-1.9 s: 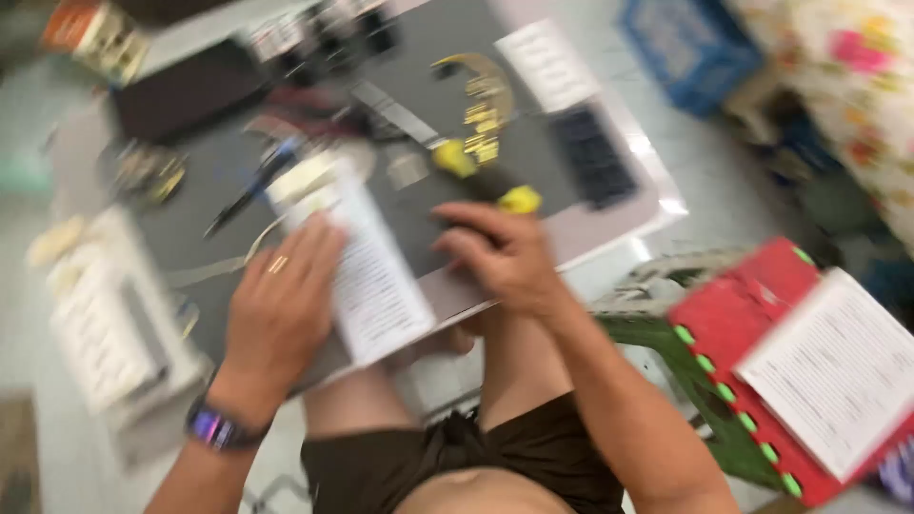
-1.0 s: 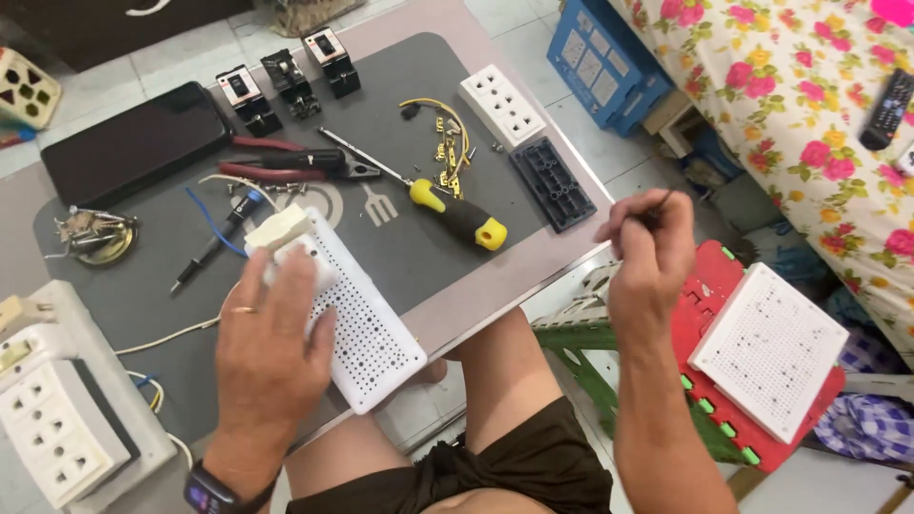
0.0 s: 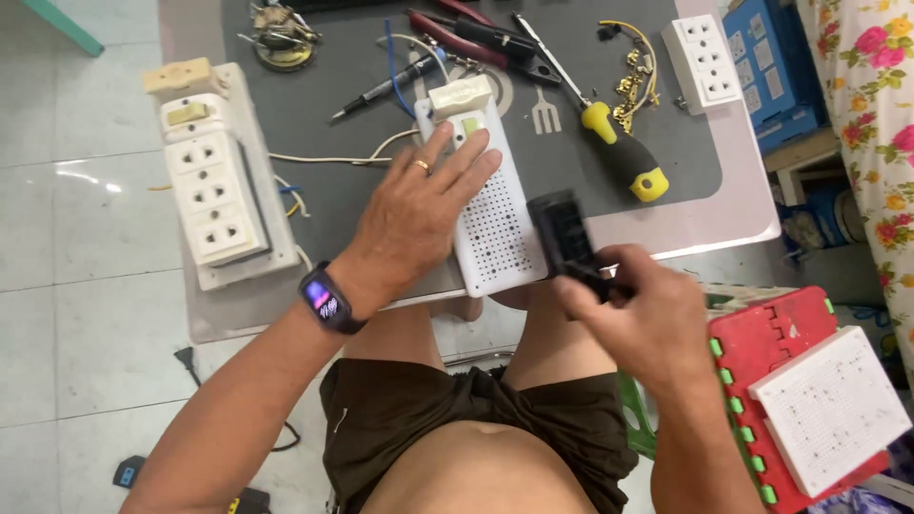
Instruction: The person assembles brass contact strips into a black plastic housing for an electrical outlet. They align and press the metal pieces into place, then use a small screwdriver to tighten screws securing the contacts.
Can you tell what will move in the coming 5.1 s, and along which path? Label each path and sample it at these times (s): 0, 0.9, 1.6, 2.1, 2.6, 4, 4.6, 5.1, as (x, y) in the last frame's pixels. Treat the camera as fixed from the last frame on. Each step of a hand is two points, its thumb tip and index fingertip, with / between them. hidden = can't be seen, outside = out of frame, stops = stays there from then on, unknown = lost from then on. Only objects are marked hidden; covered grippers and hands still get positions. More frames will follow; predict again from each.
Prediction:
black plastic outlet housing: (566, 243) (500, 219) (449, 231) (460, 229) (496, 224) (499, 234) stops
white perforated board with switch: (483, 197) (481, 182) (451, 178) (459, 175) (478, 172) (470, 176) stops
small black screwdriver: (617, 291) (577, 246) hidden hidden (732, 204) (794, 145) (757, 157) (689, 219)
brass contact strip: (627, 83) (627, 83) (627, 83) (627, 83) (627, 83) (617, 83) (687, 59) (645, 148)
left hand: (459, 190)/(492, 152) (509, 297)/(483, 234) (465, 296)/(437, 231) (482, 286)/(453, 230) (529, 276)/(494, 218) (627, 77)/(621, 75) (705, 74)/(699, 39) (681, 153)/(670, 75)
right hand: (563, 286)/(591, 260) (517, 244)/(561, 204) (485, 317)/(495, 260) (796, 363)/(724, 312) (672, 188)/(721, 144) (774, 130)/(739, 139) (731, 135)/(714, 132) (642, 203)/(628, 212)

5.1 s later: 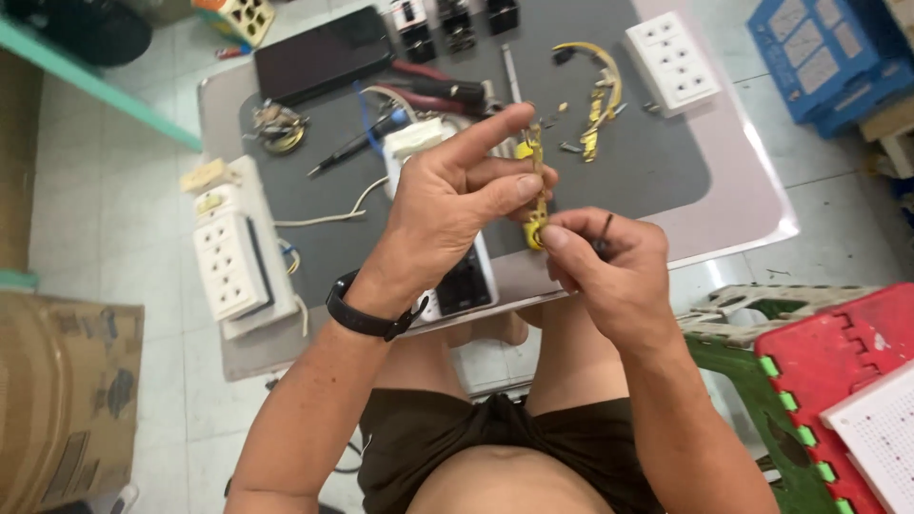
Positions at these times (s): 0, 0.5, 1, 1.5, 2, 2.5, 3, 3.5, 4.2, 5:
small black screwdriver: (604, 240) (554, 269) (531, 269) (529, 275) (549, 254) (540, 252) (470, 195) (435, 201) (511, 223) (502, 301)
brass contact strip: (538, 178) (484, 214) (461, 236) (446, 239) (442, 226) (435, 233) (428, 251) (426, 260) (423, 261) (432, 264)
left hand: (538, 186)/(532, 111) (473, 214)/(470, 146) (429, 206)/(446, 161) (418, 213)/(428, 173) (396, 213)/(403, 180) (392, 227)/(391, 200) (424, 300)/(424, 282) (436, 307)/(436, 302) (385, 288)/(384, 267) (403, 246)/(405, 221)
right hand: (550, 230)/(544, 239) (505, 264)/(501, 272) (486, 273)/(479, 285) (474, 290)/(467, 282) (494, 257)/(489, 258) (486, 255)/(485, 252) (437, 202)/(434, 219) (412, 215)/(445, 243) (460, 248)/(466, 253) (454, 312)/(464, 318)

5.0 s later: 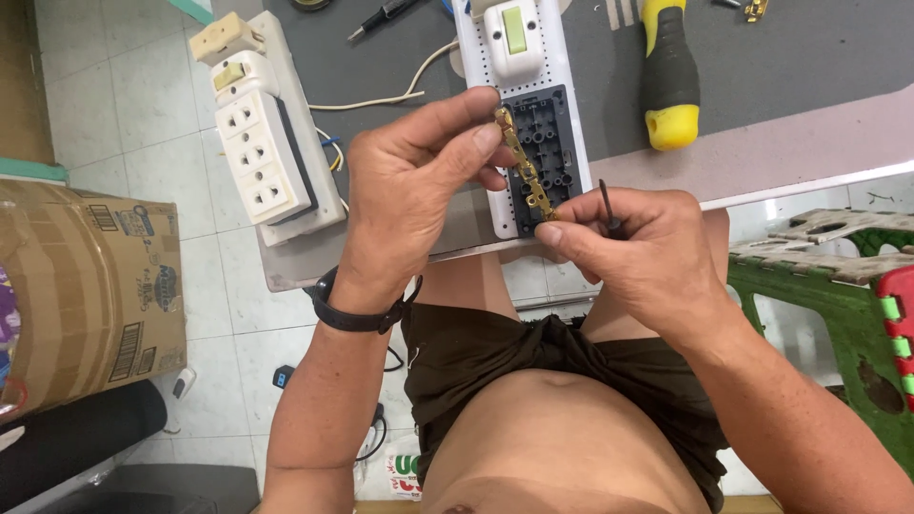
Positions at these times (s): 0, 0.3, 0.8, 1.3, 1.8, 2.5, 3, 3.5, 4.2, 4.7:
black plastic outlet housing: (543, 157) (543, 157) (543, 157) (543, 157) (543, 157) (551, 167) (551, 165) (551, 164) (562, 158) (560, 160)
small black screwdriver: (611, 217) (604, 221) (599, 238) (644, 225) (670, 248) (593, 264) (598, 260) (601, 259) (612, 253) (626, 255)
brass contact strip: (524, 164) (526, 168) (541, 156) (518, 169) (533, 173) (541, 174) (535, 171) (537, 165) (558, 158) (555, 158)
left hand: (495, 135)/(496, 98) (512, 142)/(507, 95) (514, 136)/(498, 170) (516, 134)/(482, 197) (520, 137)/(480, 177) (534, 140)/(491, 166) (541, 129)/(495, 166) (546, 126)/(511, 159) (548, 182)/(559, 140) (551, 177)/(558, 135)
right hand: (544, 229)/(555, 237) (540, 229)/(551, 241) (538, 224)/(551, 239) (590, 205)/(599, 193) (627, 225)/(639, 205) (555, 243)/(584, 208) (563, 238)/(584, 210) (563, 240)/(586, 214) (576, 238)/(594, 208) (582, 239)/(596, 211)

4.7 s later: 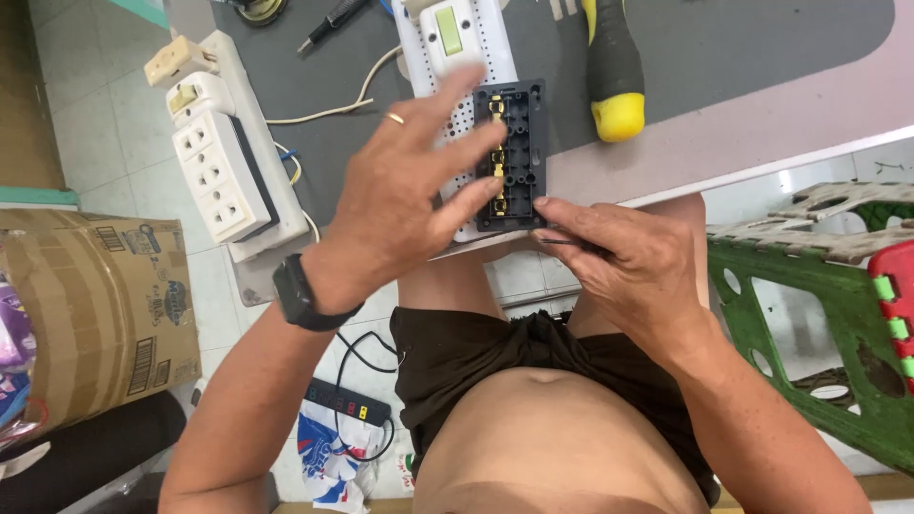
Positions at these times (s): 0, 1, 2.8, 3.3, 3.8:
small black screwdriver: (588, 248) (667, 41) (693, 72) stops
brass contact strip: (498, 156) (479, 161) (489, 166) stops
left hand: (497, 175)/(497, 132) (512, 196)/(474, 134) (308, 13)/(296, 20) outside outside
right hand: (536, 235)/(543, 207) (679, 53)/(667, 43) unknown

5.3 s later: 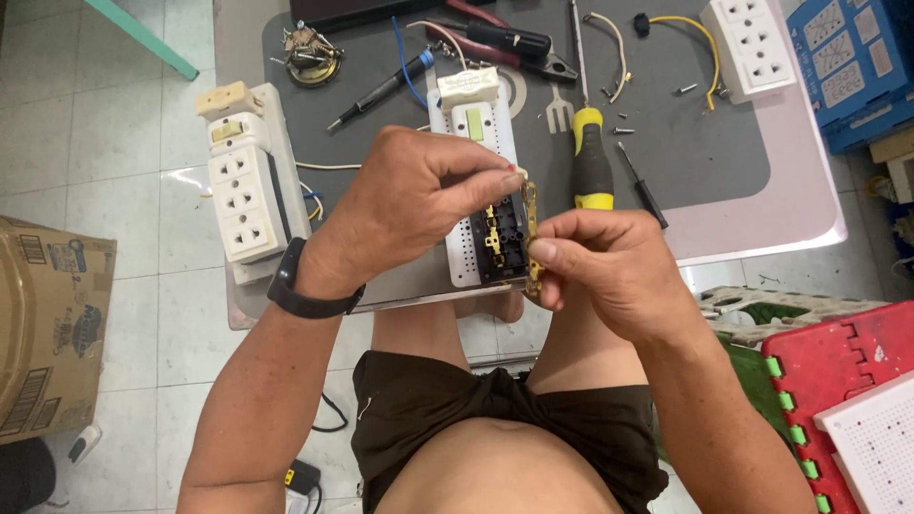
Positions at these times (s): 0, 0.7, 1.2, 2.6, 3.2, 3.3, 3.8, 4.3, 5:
black plastic outlet housing: (500, 236) (500, 236) (500, 236) (504, 201) (537, 174) (537, 174) (537, 174) (537, 174) (494, 219)
brass contact strip with wire stub: (531, 240) (531, 219) (530, 229) (585, 235) (583, 250) (579, 251) (549, 254) (581, 252) hidden
left hand: (518, 179)/(508, 192) (519, 158)/(522, 172) (518, 170)/(544, 147) (493, 240)/(479, 185) (563, 214)/(565, 196) (558, 215)/(563, 204) (532, 256)/(536, 251) (511, 219)/(526, 191) (481, 163)/(469, 176)
right hand: (533, 246)/(529, 252) (532, 221)/(531, 225) (547, 204)/(537, 186) (601, 265)/(594, 230) (596, 285)/(573, 241) (579, 283)/(560, 235) (542, 261)/(547, 239) (568, 219)/(561, 220) (517, 230)/(512, 233)

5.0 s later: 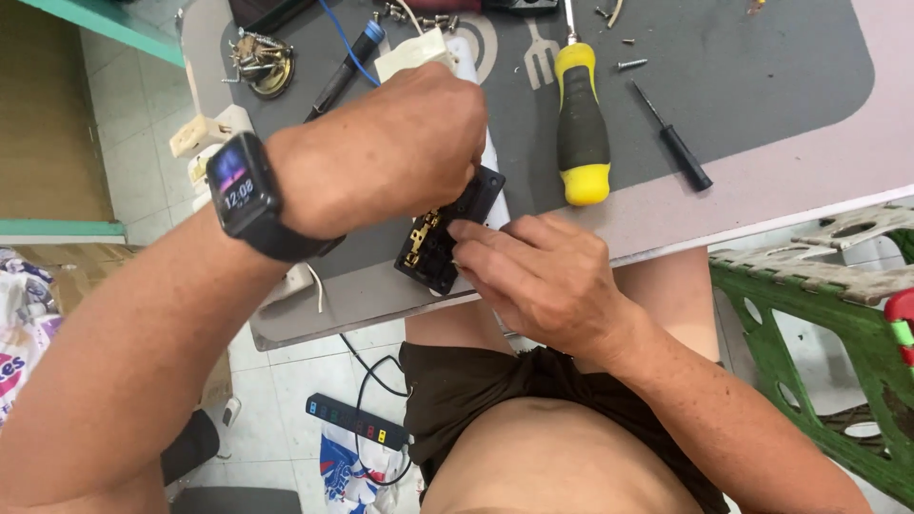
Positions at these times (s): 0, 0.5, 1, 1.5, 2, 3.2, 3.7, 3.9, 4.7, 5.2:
black plastic outlet housing: (450, 228) (447, 230) (446, 227) (462, 207) (462, 207) (467, 207) (457, 207) (459, 207) (454, 216) (453, 217)
brass contact strip with wire stub: hidden hidden (456, 203) (512, 264) (434, 242) (432, 227) (440, 227) (439, 229) (412, 230) (426, 243)
left hand: (439, 154)/(421, 177) (415, 160)/(416, 163) (438, 165)/(411, 180) (461, 261)/(440, 199) (414, 295)/(397, 280) (420, 265)/(411, 269) (434, 267)/(418, 269) (429, 269)/(415, 269) (404, 270)/(393, 279) (413, 278)/(389, 270)
right hand: (467, 246)/(464, 249) (456, 239)/(459, 251) (453, 245)/(456, 249) (532, 195)/(523, 180) (465, 179)/(457, 178) (493, 208)/(489, 173) (463, 201)/(464, 179) (466, 200)/(463, 183) (428, 196)/(441, 194) (443, 199)/(448, 206)

